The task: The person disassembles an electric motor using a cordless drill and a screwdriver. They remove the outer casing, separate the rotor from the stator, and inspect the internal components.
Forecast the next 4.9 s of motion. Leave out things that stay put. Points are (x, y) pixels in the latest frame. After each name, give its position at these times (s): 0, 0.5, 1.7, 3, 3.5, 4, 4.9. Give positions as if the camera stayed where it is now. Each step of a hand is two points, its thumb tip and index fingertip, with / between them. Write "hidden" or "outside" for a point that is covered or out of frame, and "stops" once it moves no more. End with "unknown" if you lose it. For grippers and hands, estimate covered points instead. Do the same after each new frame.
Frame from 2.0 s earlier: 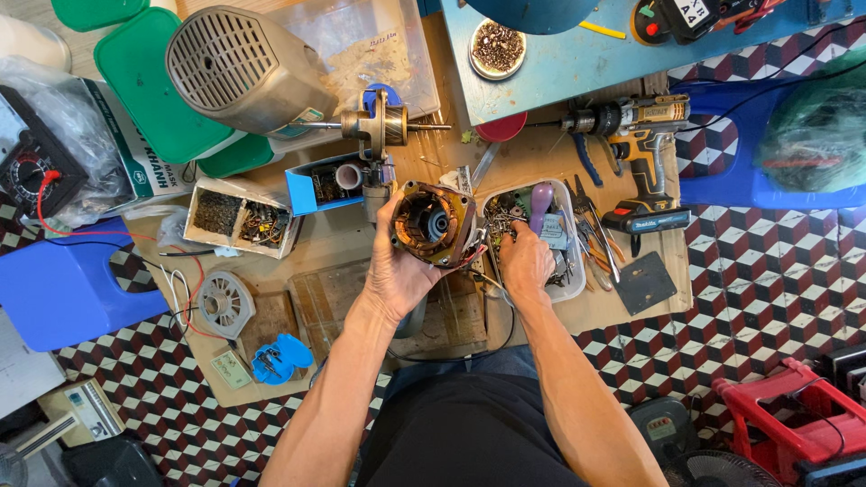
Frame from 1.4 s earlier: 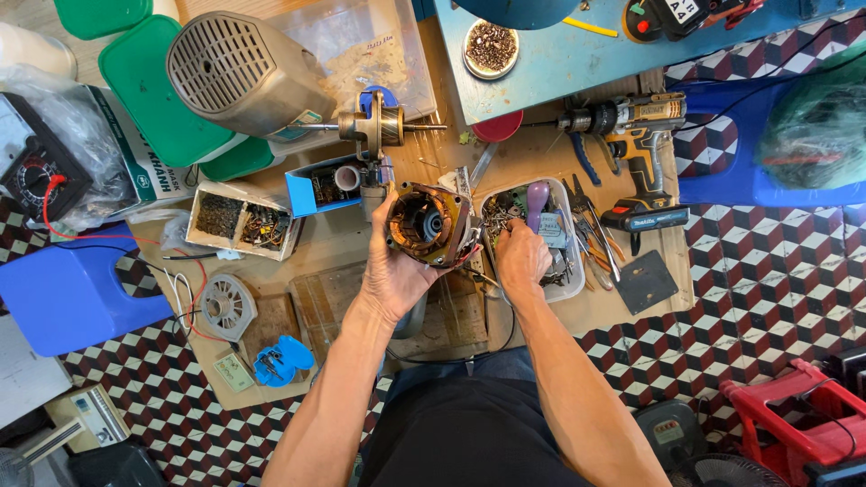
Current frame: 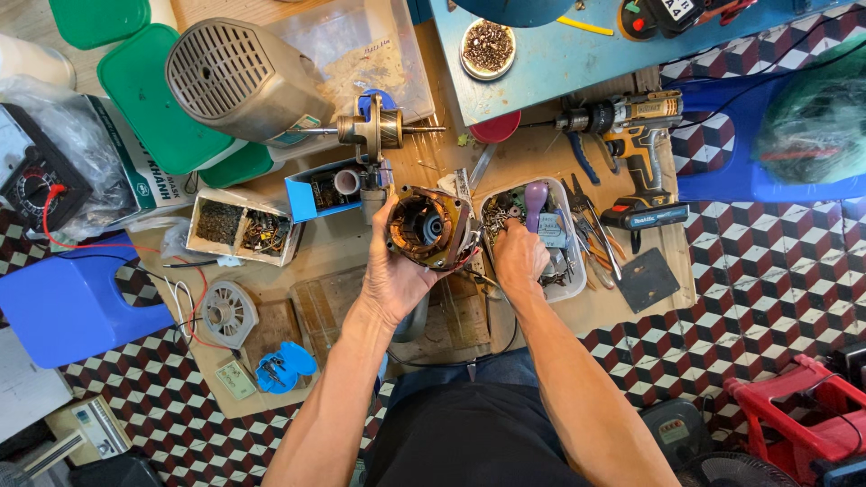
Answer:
right hand: (501, 231)/(508, 228) (515, 240)/(519, 242) (532, 262)/(528, 259) (504, 259)/(500, 234) (511, 243)/(507, 232) (514, 266)/(512, 259) (506, 267)/(509, 256)

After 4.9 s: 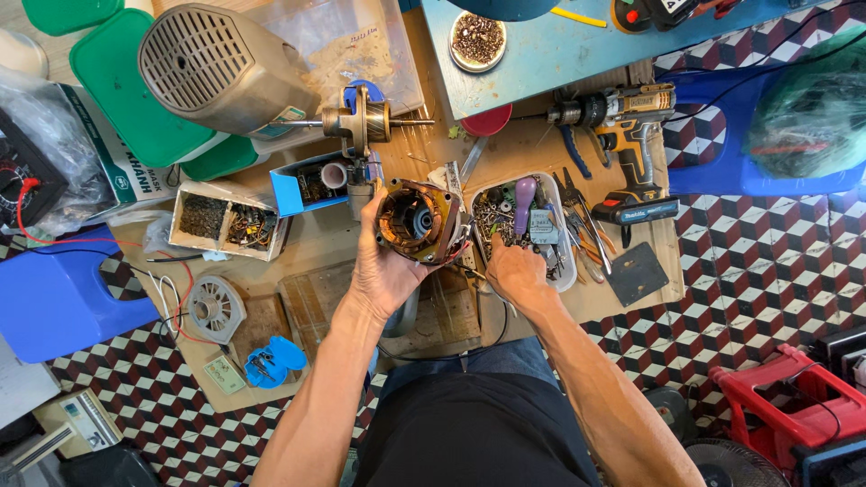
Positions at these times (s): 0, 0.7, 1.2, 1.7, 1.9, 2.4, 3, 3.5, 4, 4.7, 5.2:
right hand: (497, 261)/(500, 249) (498, 259)/(504, 235) (499, 260)/(507, 223) (509, 249)/(514, 218) (505, 231)/(508, 227) (509, 226)/(510, 217) (511, 229)/(510, 225) (510, 230)/(511, 227) (494, 233)/(493, 223) (500, 248)/(497, 221) (507, 241)/(509, 217)

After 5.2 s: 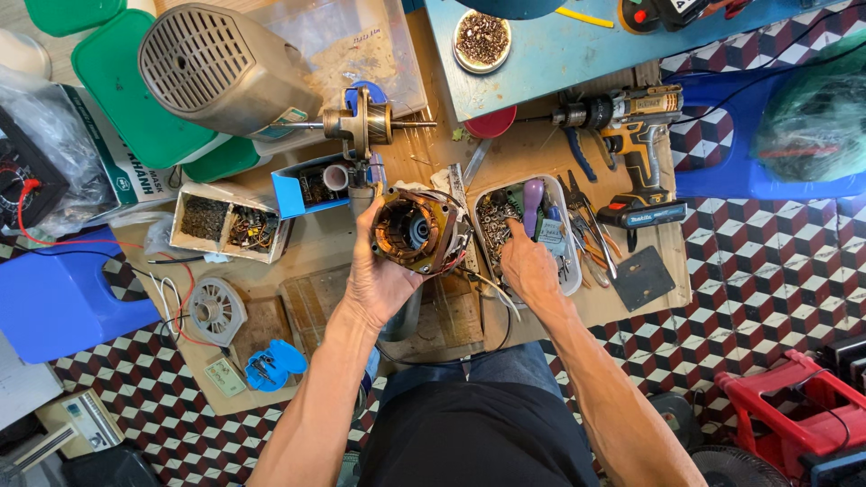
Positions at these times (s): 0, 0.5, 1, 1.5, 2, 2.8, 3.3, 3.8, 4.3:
right hand: (511, 244)/(512, 220) (511, 246)/(508, 220) (507, 242)/(500, 226) (501, 245)/(495, 230) (507, 259)/(498, 240) (497, 250)/(489, 231) (515, 249)/(510, 223) (592, 249)/(605, 243) (596, 254)/(597, 253)

